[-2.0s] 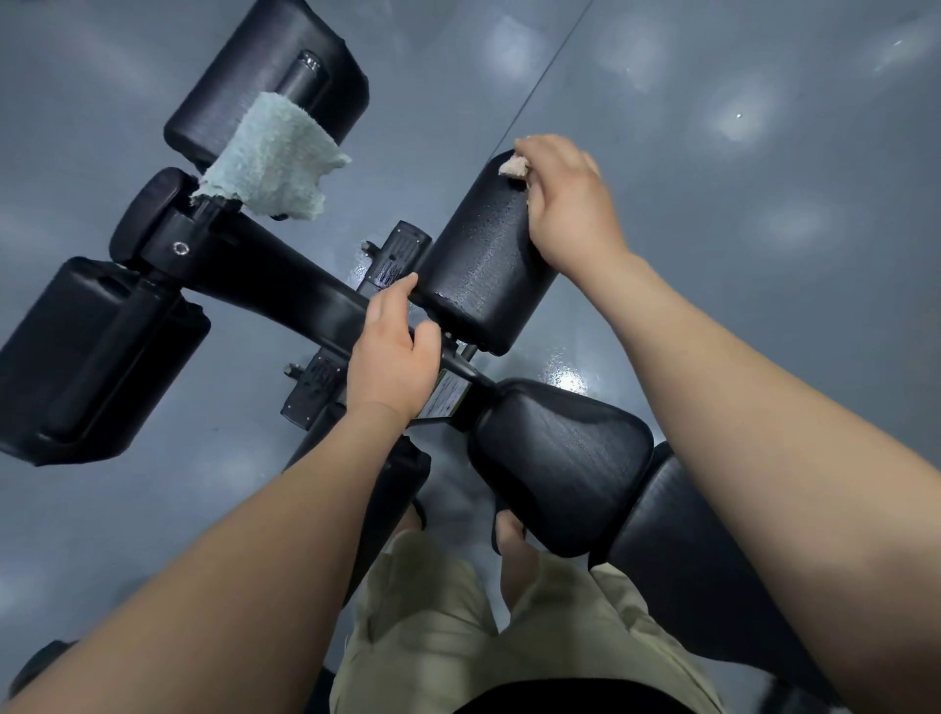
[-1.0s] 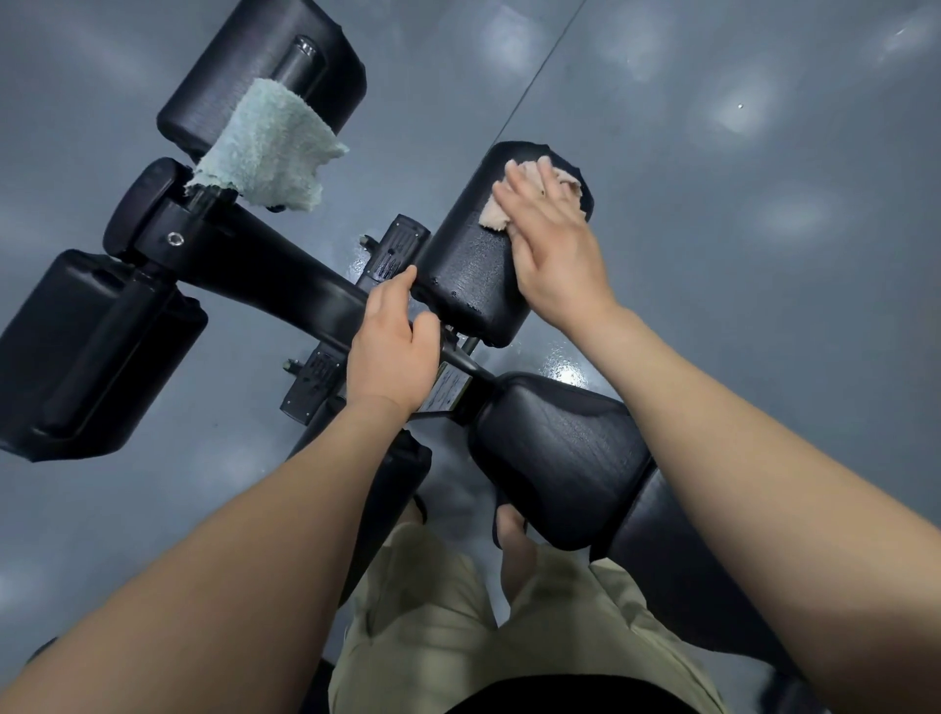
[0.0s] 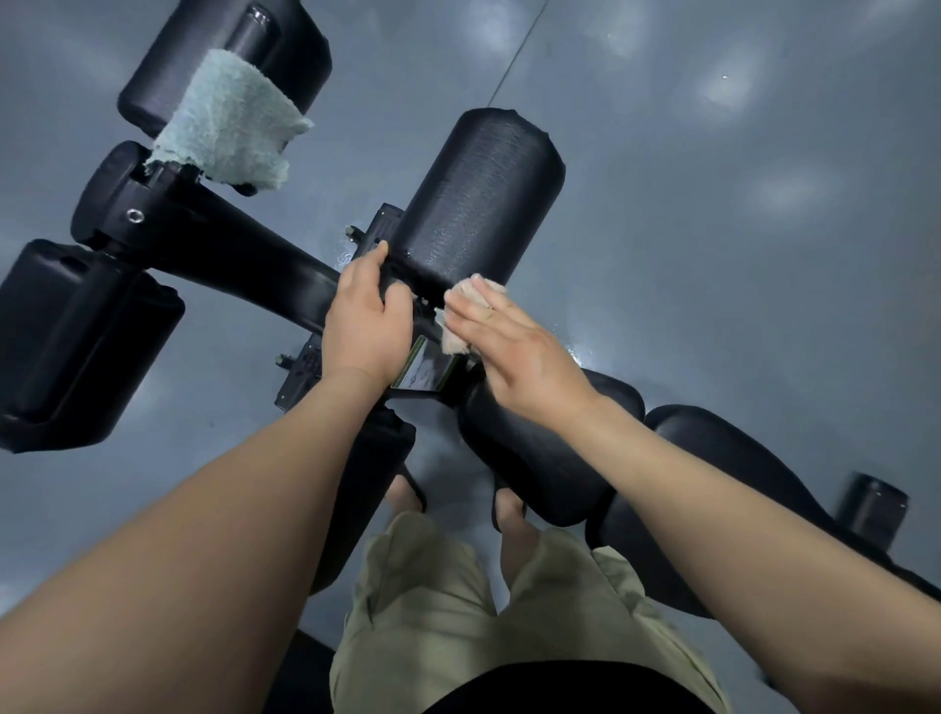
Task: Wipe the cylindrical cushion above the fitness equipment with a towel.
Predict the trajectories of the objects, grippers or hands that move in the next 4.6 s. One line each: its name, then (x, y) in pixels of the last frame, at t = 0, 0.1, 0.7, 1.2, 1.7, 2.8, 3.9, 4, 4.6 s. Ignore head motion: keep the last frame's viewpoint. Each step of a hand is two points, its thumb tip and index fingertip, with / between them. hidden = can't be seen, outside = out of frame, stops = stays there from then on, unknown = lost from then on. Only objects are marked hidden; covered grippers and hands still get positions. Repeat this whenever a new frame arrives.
small beige towel: (466, 312) (488, 329) (506, 193) (503, 110) (450, 211) (458, 181) (397, 250) (400, 251) (405, 244)
right hand: (496, 342)/(453, 312) (519, 337)/(483, 310) (517, 170)/(513, 168) (516, 125)/(499, 106) (477, 234)/(451, 206) (486, 199)/(457, 177) (427, 248)/(398, 242) (430, 256)/(403, 250) (444, 253)/(410, 243)

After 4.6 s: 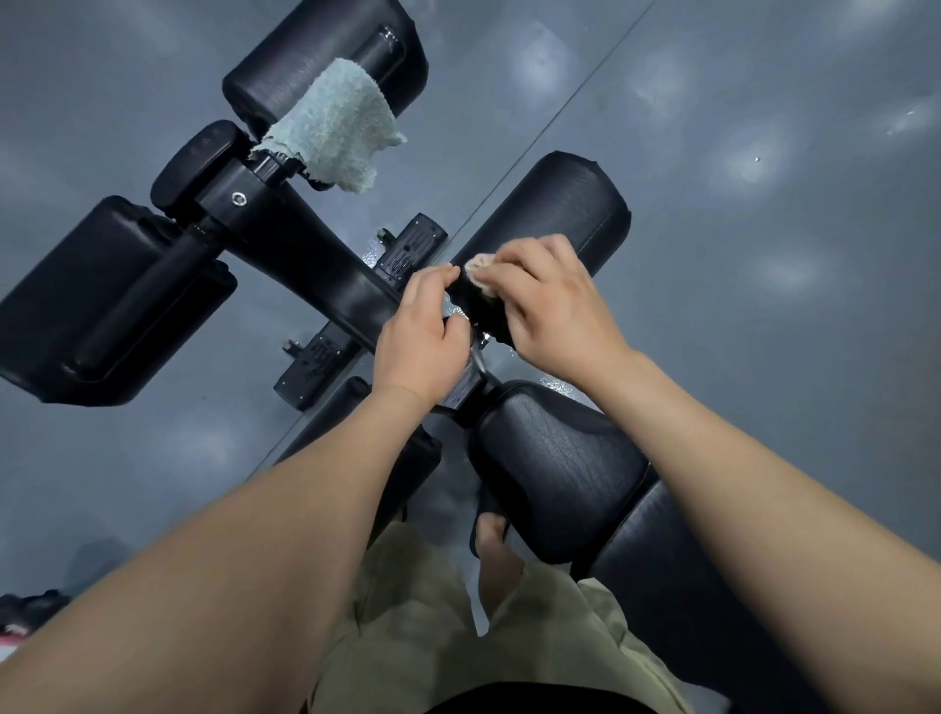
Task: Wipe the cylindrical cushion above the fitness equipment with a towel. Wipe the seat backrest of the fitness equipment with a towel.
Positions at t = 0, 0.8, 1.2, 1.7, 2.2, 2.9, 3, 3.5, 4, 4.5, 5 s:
small beige towel: (481, 272) (496, 290) (480, 283) (480, 300) (545, 263) (575, 233) (607, 195) (582, 190) (446, 519) outside outside
left hand: (451, 314)/(462, 271) (481, 315)/(483, 263) (462, 301)/(468, 283) (452, 320)/(458, 257) (491, 327)/(466, 263) (501, 342)/(466, 258) (500, 342)/(466, 260) (483, 342)/(451, 273) (407, 511)/(400, 555) outside outside
right hand: (516, 287)/(485, 271) (504, 311)/(508, 283) (496, 308)/(494, 281) (519, 326)/(503, 310) (576, 304)/(553, 248) (602, 256)/(581, 238) (627, 225)/(610, 198) (595, 226)/(582, 195) (463, 541)/(437, 516) outside outside

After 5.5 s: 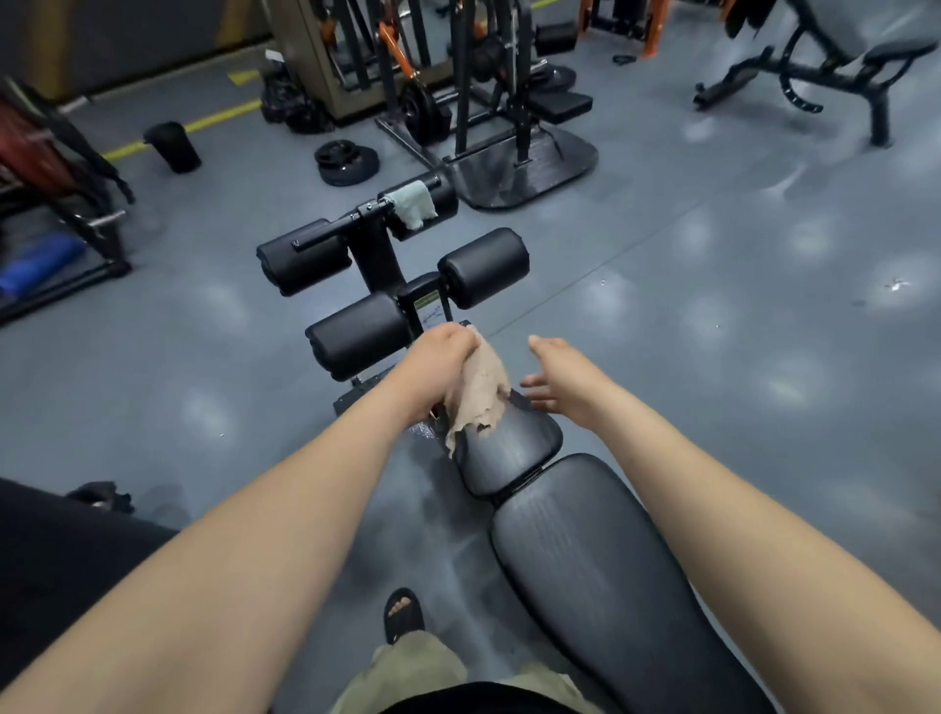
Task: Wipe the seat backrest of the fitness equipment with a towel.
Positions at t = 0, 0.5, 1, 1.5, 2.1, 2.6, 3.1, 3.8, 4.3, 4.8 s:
small beige towel: (478, 387) (453, 384) (448, 371) (458, 409) (488, 385) (480, 392) (486, 384) (489, 379) (479, 372) (513, 397)
left hand: (469, 342)/(467, 353) (439, 352)/(441, 323) (430, 356)/(413, 364) (409, 405)/(411, 418) (436, 419)/(440, 418) (463, 418)/(456, 398) (468, 411)/(461, 401) stops
right hand: (532, 337)/(528, 349) (474, 358)/(479, 330) (464, 364)/(474, 370) (459, 398)/(468, 415) (490, 376)/(490, 380) (489, 405)/(479, 389) (494, 394)/(484, 381) (496, 391)/(485, 379) (478, 380)/(473, 371) (513, 405)/(507, 398)

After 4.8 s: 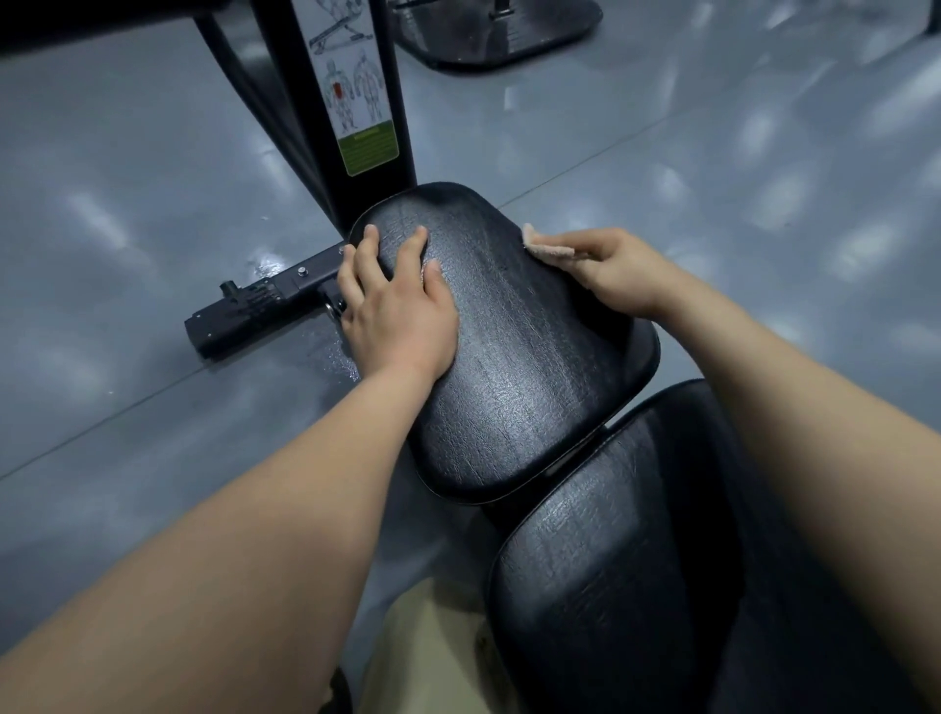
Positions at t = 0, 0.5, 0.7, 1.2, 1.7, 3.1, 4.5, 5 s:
small beige towel: (545, 247) (472, 197) (514, 230) (613, 303) (611, 299) (546, 269) (473, 266) (448, 258)
left hand: (430, 266)/(420, 235) (430, 265)/(419, 235) (431, 266)/(423, 237) (433, 266)/(425, 239) (482, 307)/(456, 264) (474, 319)/(449, 275) (431, 324)/(401, 288) (422, 328)/(396, 304)
right hand: (548, 267)/(530, 254) (487, 225)/(463, 202) (524, 253)/(502, 229) (648, 334)/(598, 303) (633, 329)/(602, 292) (570, 290)/(531, 253) (486, 294)/(430, 270) (453, 293)/(409, 272)

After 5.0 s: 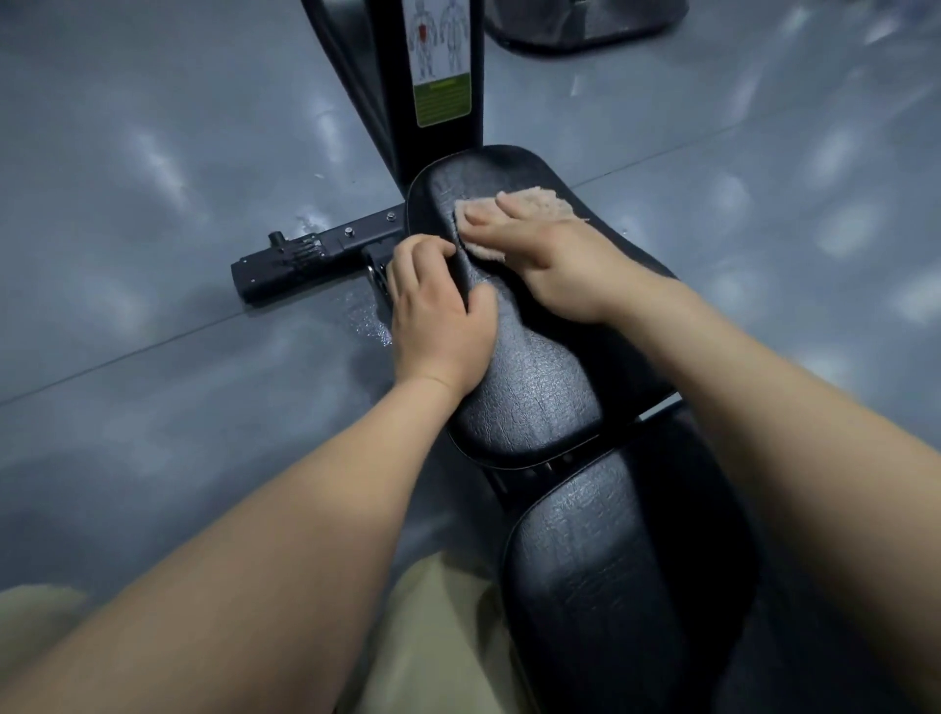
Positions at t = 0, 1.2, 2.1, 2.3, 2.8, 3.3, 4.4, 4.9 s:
small beige towel: (509, 219) (491, 151) (474, 194) (459, 227) (443, 235) (426, 194) (449, 206) (444, 232)
left hand: (474, 284)/(450, 259) (462, 289)/(452, 276) (458, 306)/(446, 263) (436, 311)/(403, 282) (380, 328)/(412, 296) (382, 331)/(412, 297) (375, 310)/(407, 303) (372, 325)/(407, 307)
right hand: (509, 256)/(467, 229) (484, 165)/(477, 144) (469, 232)/(432, 198) (460, 261)/(419, 236) (445, 280)/(416, 266) (412, 226)/(393, 184) (422, 236)/(416, 184) (426, 276)/(410, 229)

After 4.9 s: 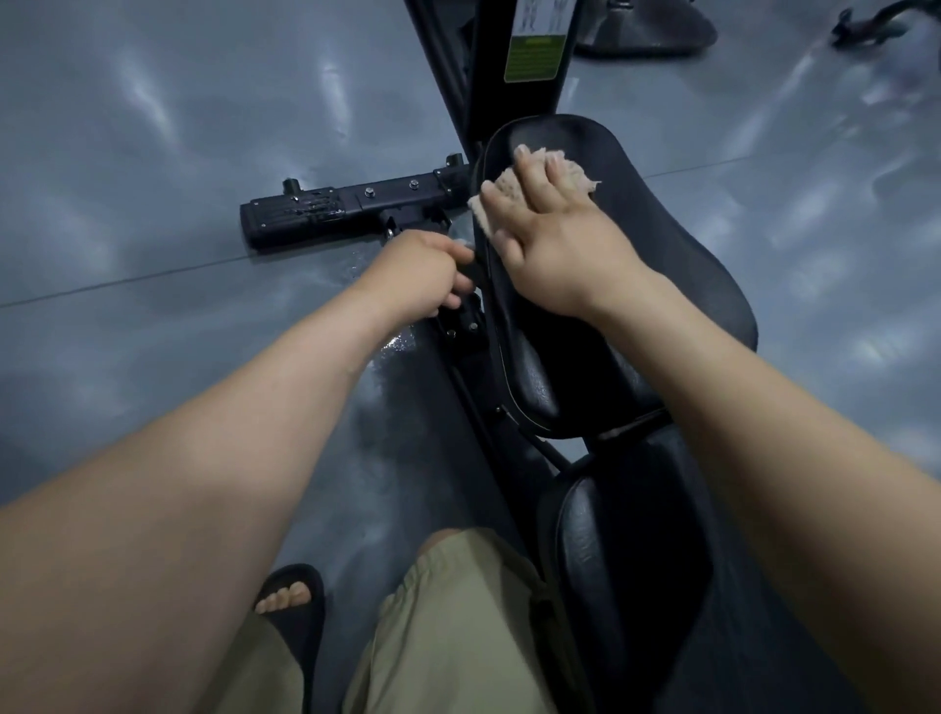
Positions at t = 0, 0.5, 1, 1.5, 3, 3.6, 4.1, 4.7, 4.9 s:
small beige towel: (529, 188) (533, 299) (551, 301) (578, 369) (696, 324) (713, 334) (711, 315) (679, 252) (673, 234)
left hand: (440, 272)/(474, 260) (457, 281)/(484, 264) (466, 276)/(493, 270) (528, 263)/(512, 217) (544, 283)/(533, 227) (567, 284)/(559, 233) stops
right hand: (505, 231)/(492, 181) (506, 360)/(490, 314) (545, 330)/(549, 261) (580, 407)/(561, 356) (670, 341)/(689, 291) (691, 344)/(719, 301) (717, 330)/(719, 281) (690, 260)/(703, 225) (683, 235)/(692, 220)

